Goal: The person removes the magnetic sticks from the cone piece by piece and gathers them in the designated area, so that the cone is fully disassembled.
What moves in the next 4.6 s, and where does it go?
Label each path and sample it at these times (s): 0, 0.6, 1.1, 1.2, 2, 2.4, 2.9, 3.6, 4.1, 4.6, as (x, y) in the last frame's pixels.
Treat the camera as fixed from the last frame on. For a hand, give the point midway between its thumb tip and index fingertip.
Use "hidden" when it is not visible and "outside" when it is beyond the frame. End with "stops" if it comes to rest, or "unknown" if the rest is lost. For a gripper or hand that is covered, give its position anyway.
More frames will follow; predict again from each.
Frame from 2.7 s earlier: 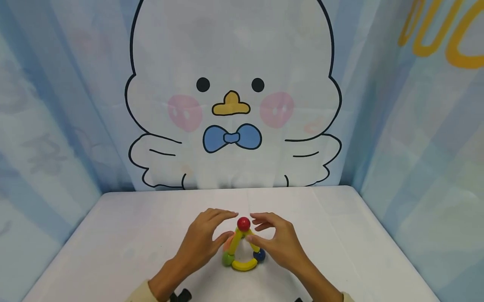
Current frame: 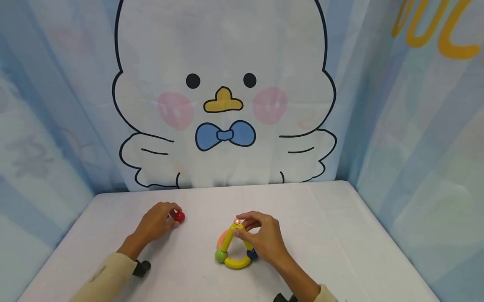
straight yellow magnetic stick: (228, 239) (228, 239) (228, 239) (228, 239) (227, 237) (224, 238) (211, 241) (200, 255) (202, 259) (193, 261)
left hand: (182, 218) (183, 215) (215, 224) (224, 229) (233, 229) (230, 228) (212, 234) (191, 254) (192, 261) (212, 238)

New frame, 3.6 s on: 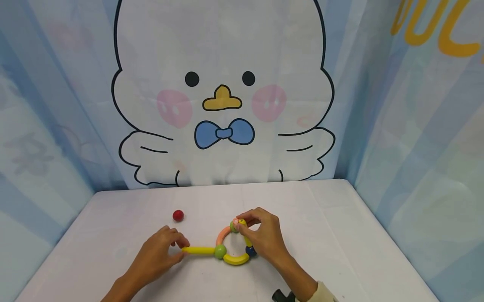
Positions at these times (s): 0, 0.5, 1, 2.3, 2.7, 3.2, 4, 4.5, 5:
straight yellow magnetic stick: (247, 235) (248, 235) (247, 236) (249, 237) (250, 236) (250, 237) (259, 235) (269, 240) (272, 250)
straight pink magnetic stick: (236, 221) (237, 222) (236, 222) (236, 229) (237, 237) (238, 243) stops
left hand: (190, 251) (191, 258) (210, 236) (237, 228) (239, 242) (241, 254) stops
right hand: (237, 220) (237, 221) (237, 220) (239, 221) (241, 221) (241, 222) (258, 225) (276, 235) (281, 249)

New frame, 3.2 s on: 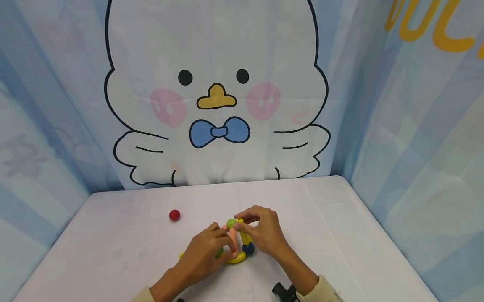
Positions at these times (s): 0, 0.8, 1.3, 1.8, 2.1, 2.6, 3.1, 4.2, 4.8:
straight yellow magnetic stick: (181, 256) (181, 256) (181, 256) (181, 256) (181, 256) (181, 256) (184, 256) (175, 251) (152, 242)
straight yellow magnetic stick: (245, 235) (252, 233) (260, 238) (262, 248) stops
left hand: (237, 252) (237, 253) (235, 253) (234, 253) (221, 246) (203, 252) (204, 255) (189, 251) (164, 242)
right hand: (237, 220) (254, 223) (272, 232) (277, 247) (270, 244) (238, 240) (218, 249) stops

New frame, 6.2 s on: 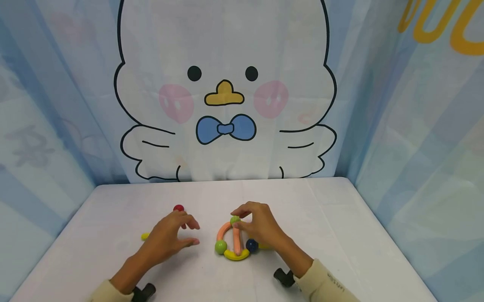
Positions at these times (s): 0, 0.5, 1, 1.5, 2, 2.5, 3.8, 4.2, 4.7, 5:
straight pink magnetic stick: (237, 241) (237, 241) (235, 240) (223, 231) (222, 231) (218, 228) (166, 251) (161, 253) stops
left hand: (201, 235) (235, 244) (236, 246) (218, 233) (225, 233) (218, 229) (167, 251) (163, 252) (166, 250) (179, 248)

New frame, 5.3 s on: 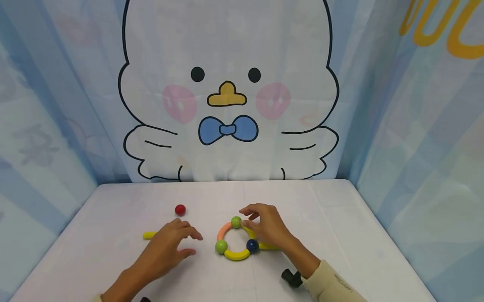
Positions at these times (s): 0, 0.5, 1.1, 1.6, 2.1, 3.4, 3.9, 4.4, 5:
straight yellow magnetic stick: (268, 247) (268, 247) (271, 247) (271, 249) (287, 244) hidden (305, 245) stops
dark blue magnetic ball: (253, 246) (253, 246) (252, 246) (251, 246) (247, 246) (242, 247) stops
green magnetic ball: (221, 247) (221, 247) (221, 247) (221, 247) (221, 247) (221, 247) (221, 247) (229, 220) (228, 221)
green magnetic ball: (236, 222) (236, 222) (236, 222) (240, 219) (245, 218) (256, 221) stops
curved yellow magnetic stick: (237, 256) (237, 256) hidden hidden hidden (232, 243) (229, 240) (228, 238) (227, 237)
curved yellow magnetic stick: (250, 232) (250, 232) (250, 232) (252, 227) (254, 230) (256, 240) (256, 240) (253, 242) hidden
curved pink magnetic stick: (224, 229) (224, 229) (227, 224) (229, 221) (231, 219) (242, 217) stops
left hand: (200, 247) (235, 245) (254, 247) (255, 247) (250, 246) (242, 243) (235, 243) (232, 234) (231, 226)
right hand: (243, 217) (259, 230) (266, 247) (266, 249) (282, 244) (277, 238) (253, 243) (239, 243) (234, 243)

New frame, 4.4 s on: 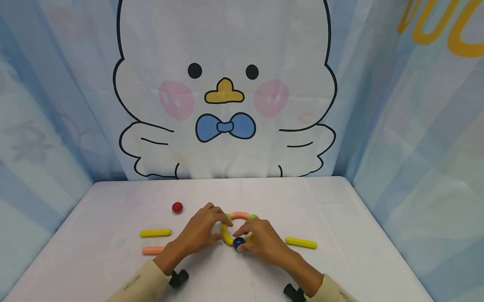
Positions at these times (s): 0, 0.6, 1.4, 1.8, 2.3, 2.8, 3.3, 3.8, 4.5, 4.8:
dark blue magnetic ball: (239, 243) (238, 242) (238, 241) (239, 242) (239, 242) (239, 243) (243, 246) (249, 249) (254, 252) (256, 253)
curved yellow magnetic stick: (225, 236) (225, 234) (225, 235) (225, 236) (226, 235) (227, 235) (224, 235) (221, 234) (212, 225) (212, 219)
curved yellow magnetic stick: (250, 239) hidden hidden (247, 239) (248, 241) (248, 241) (253, 243) (256, 243) (261, 241) (262, 242)
left hand: (230, 231) (229, 224) (229, 235) (230, 236) (231, 237) (230, 236) (231, 238) (231, 239) (218, 230) (217, 224)
right hand: (237, 241) (232, 241) (232, 242) (233, 242) (235, 242) (236, 245) (238, 247) (243, 247) (250, 250) (252, 251)

